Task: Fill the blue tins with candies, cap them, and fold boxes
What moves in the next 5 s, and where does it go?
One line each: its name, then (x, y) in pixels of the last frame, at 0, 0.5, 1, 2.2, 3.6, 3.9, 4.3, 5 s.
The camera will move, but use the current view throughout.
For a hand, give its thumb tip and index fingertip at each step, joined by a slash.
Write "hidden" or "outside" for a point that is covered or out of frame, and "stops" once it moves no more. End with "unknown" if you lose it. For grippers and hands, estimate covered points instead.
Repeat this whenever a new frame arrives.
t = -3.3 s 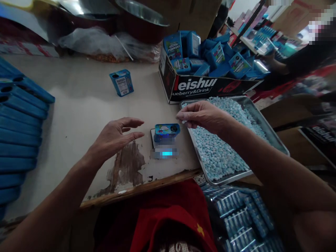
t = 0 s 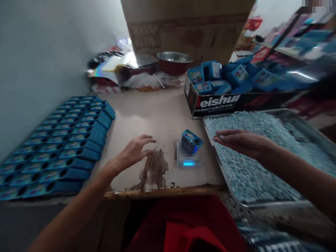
left hand: (153, 151)/(156, 143) (160, 147)/(161, 139) (164, 145)/(165, 138) (170, 146)/(170, 139) (170, 141)/(171, 133) (170, 142)/(171, 133) (175, 142)/(177, 127) (176, 142)/(177, 130)
right hand: (221, 140)/(218, 134) (203, 137)/(201, 131) (202, 137)/(196, 138) (229, 165)/(223, 160) (200, 133)/(202, 133) (200, 135)/(200, 136) (199, 135)/(199, 136) (193, 138)/(195, 140)

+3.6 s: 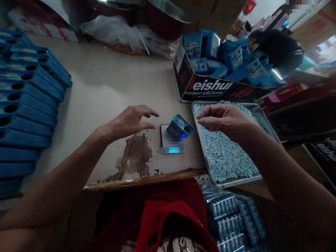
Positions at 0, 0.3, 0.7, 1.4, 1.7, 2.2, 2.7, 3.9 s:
left hand: (158, 127)/(159, 117) (157, 128)/(159, 117) (164, 128)/(167, 111) (165, 129)/(166, 113) (165, 129)/(166, 115) (164, 130)/(166, 115) (166, 129)/(166, 114) (173, 128)/(174, 112)
right hand: (198, 121)/(198, 121) (197, 124)/(195, 124) (197, 124)/(193, 124) (189, 127)/(189, 128) (187, 127)/(185, 127) (191, 128)/(185, 130) (212, 154)/(209, 149) (188, 127)/(183, 126)

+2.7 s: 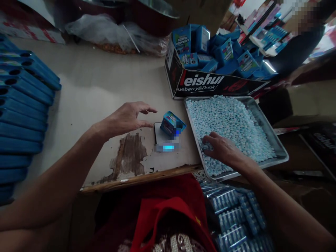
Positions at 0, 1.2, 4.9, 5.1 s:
left hand: (157, 126)/(157, 112) (163, 125)/(165, 110) (141, 98)/(145, 96) unknown
right hand: (207, 149)/(203, 144) (179, 123)/(174, 122) (257, 124)/(250, 122) (266, 106)/(262, 105)

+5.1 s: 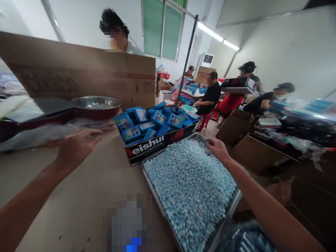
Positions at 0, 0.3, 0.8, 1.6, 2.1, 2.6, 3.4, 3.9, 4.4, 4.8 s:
blue candy tin: hidden hidden (166, 128) (167, 138) (174, 145) (181, 146) (177, 147) (177, 154) (176, 157) (174, 160)
narrow metal scoop: (202, 145) (202, 145) (207, 147) (209, 160) (201, 149) (197, 135) (205, 160) (201, 147) (199, 140) (211, 163)
right hand: (207, 144)/(204, 142) (208, 141)/(206, 141) (210, 151)/(209, 154) (216, 160)/(213, 163) (212, 147)/(209, 151) (203, 134)/(197, 138) (208, 158)/(206, 163) (212, 143)/(208, 148) (212, 137)/(206, 141) (220, 160)/(219, 165)

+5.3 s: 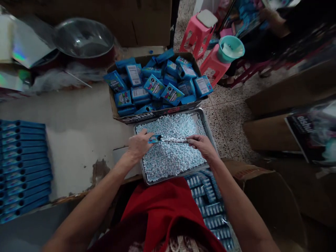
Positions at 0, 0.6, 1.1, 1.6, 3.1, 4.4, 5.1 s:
blue candy tin: (154, 139) (153, 138) (151, 140) (153, 139) (152, 144) (121, 155) (121, 155)
narrow metal scoop: (175, 140) (179, 139) (179, 141) (172, 139) (169, 143) (184, 139) (184, 139)
left hand: (153, 141)/(153, 136) (152, 141)/(150, 135) (152, 142)/(151, 134) (153, 140)/(153, 136) (151, 145)/(152, 140) (95, 181)/(90, 175) (99, 186)/(97, 179)
right hand: (188, 140)/(185, 140) (193, 140)/(189, 138) (185, 142)/(186, 142) (183, 138)/(179, 138) (179, 142)/(176, 142) (160, 151)/(161, 146) (159, 155)/(161, 154)

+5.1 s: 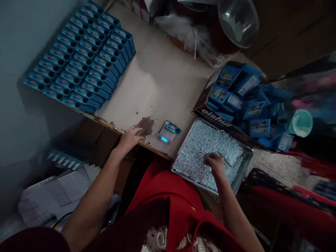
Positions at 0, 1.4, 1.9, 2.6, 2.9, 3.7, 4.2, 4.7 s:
left hand: (143, 137)/(143, 130) (143, 135)/(143, 128) (144, 134)/(144, 127) (145, 131)/(145, 125) (146, 132)/(146, 126) (174, 129)/(174, 129) (178, 129)/(178, 129) (162, 124)/(164, 121)
right hand: (205, 157)/(205, 157) (176, 130)/(176, 129) (185, 131)/(183, 130) (170, 118)/(169, 117) (181, 119)/(179, 116) (200, 150)/(198, 149) (197, 149)/(197, 150) (185, 135)/(185, 135)

